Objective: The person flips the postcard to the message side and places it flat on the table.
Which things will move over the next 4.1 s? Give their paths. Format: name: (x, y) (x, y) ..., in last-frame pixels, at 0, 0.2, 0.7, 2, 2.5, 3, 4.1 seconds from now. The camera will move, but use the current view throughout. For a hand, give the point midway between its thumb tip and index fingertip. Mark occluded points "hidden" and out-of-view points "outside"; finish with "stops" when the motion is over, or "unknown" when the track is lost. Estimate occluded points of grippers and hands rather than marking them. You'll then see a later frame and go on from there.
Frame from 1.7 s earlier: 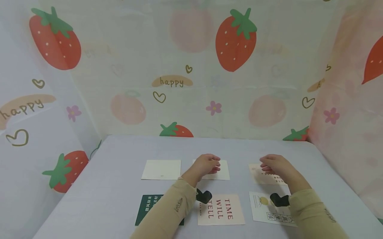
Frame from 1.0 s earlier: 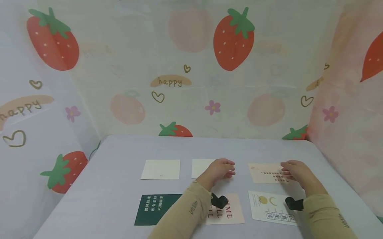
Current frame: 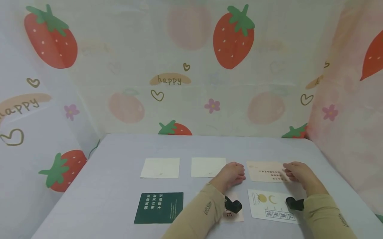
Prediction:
pink postcard with red Chinese text: (266, 171) (265, 172) (265, 172) (264, 170) (264, 169) (265, 169) (263, 163)

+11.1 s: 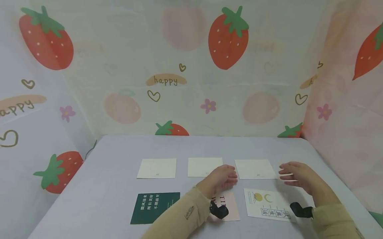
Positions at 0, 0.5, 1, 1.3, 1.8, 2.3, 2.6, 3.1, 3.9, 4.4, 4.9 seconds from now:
left hand: (230, 166) (233, 176) (234, 180) (234, 181) (235, 183) (235, 183) (235, 182) (237, 181) (246, 189) (246, 190) (244, 187)
right hand: (272, 163) (280, 174) (287, 182) (288, 185) stops

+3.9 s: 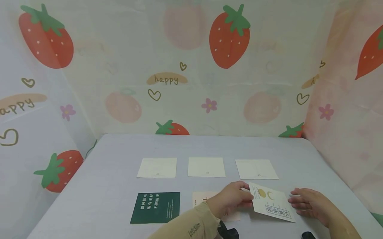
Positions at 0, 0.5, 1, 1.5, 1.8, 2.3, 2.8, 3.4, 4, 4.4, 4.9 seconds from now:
white postcard with yellow sun and moon: (271, 202) (271, 201) (269, 197) (267, 193) (268, 192) (268, 189) (270, 187) (270, 187) (271, 186) (272, 191) (271, 192)
left hand: (246, 189) (247, 190) (244, 187) (241, 183) stops

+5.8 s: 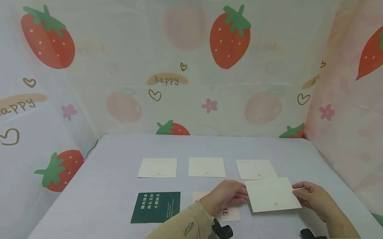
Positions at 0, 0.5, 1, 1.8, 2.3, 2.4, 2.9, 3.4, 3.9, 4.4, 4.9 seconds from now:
left hand: (240, 184) (239, 186) (239, 188) (239, 187) (239, 187) (238, 187) (228, 181) (208, 180) (194, 180) (186, 182) (182, 184)
right hand: (282, 184) (282, 186) (282, 187) (279, 190) (280, 187) (280, 186) (267, 176) (249, 172) (238, 176) (234, 181) (234, 182)

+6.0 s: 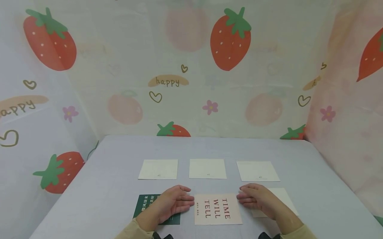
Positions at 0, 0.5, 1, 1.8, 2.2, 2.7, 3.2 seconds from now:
pink TIME WILL TELL postcard: (217, 208) (217, 208) (217, 208) (218, 207) (218, 202) (219, 199) (218, 198)

